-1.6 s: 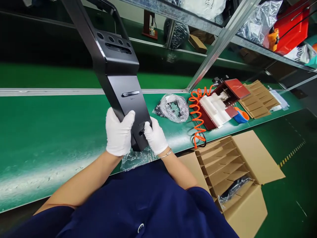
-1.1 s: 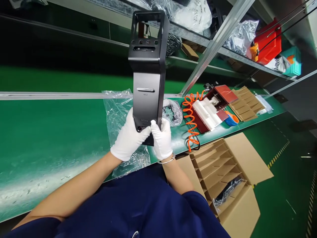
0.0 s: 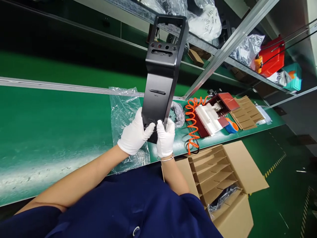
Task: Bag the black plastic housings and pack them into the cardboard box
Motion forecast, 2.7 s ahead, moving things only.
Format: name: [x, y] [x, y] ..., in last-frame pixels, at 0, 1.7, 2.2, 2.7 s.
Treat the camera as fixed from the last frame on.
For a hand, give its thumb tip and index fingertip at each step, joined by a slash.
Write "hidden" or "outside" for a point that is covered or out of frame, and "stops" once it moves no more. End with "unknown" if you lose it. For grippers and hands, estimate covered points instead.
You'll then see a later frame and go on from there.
black plastic housing: [161, 81] [157, 113] [132, 69] [126, 65]
left hand: [155, 123]/[144, 107] [154, 119]/[153, 115] [150, 103]/[138, 93] [138, 81]/[108, 63]
right hand: [159, 121]/[162, 119] [201, 117]/[208, 106] [141, 125]/[156, 117] [149, 86]/[152, 98]

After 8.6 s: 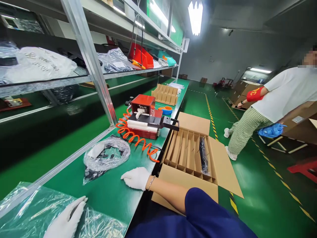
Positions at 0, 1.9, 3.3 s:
black plastic housing: [158, 122] [130, 155] [20, 150]
left hand: [80, 201]/[85, 200] [114, 194]/[110, 193] [60, 202]/[19, 200]
right hand: [125, 180]/[121, 180] [135, 112]/[122, 108] [66, 197]/[76, 166]

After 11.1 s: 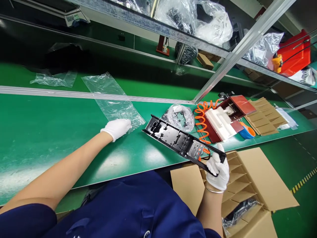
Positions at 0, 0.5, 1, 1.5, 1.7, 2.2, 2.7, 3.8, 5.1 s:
black plastic housing: [182, 143] [173, 141] [173, 146] [170, 142] [174, 144] [172, 144] [156, 128] [137, 119] [152, 125]
clear plastic bag: [113, 102] [116, 103] [118, 104] [119, 103] [123, 106] [129, 108] [132, 115] [137, 118] [147, 121]
left hand: [131, 127]/[128, 128] [137, 124]/[135, 127] [136, 125]/[135, 129] [142, 122]/[139, 127] [145, 124]/[145, 128] [149, 125]/[146, 129] [166, 138]/[164, 142] [161, 139]/[160, 140] [147, 119]/[141, 112]
right hand: [215, 162]/[218, 148] [207, 156]/[210, 144] [209, 157]/[210, 146] [201, 155]/[203, 144] [206, 156]/[208, 145] [202, 157]/[205, 146] [182, 147]/[188, 137] [160, 131]/[157, 129] [187, 153]/[185, 153]

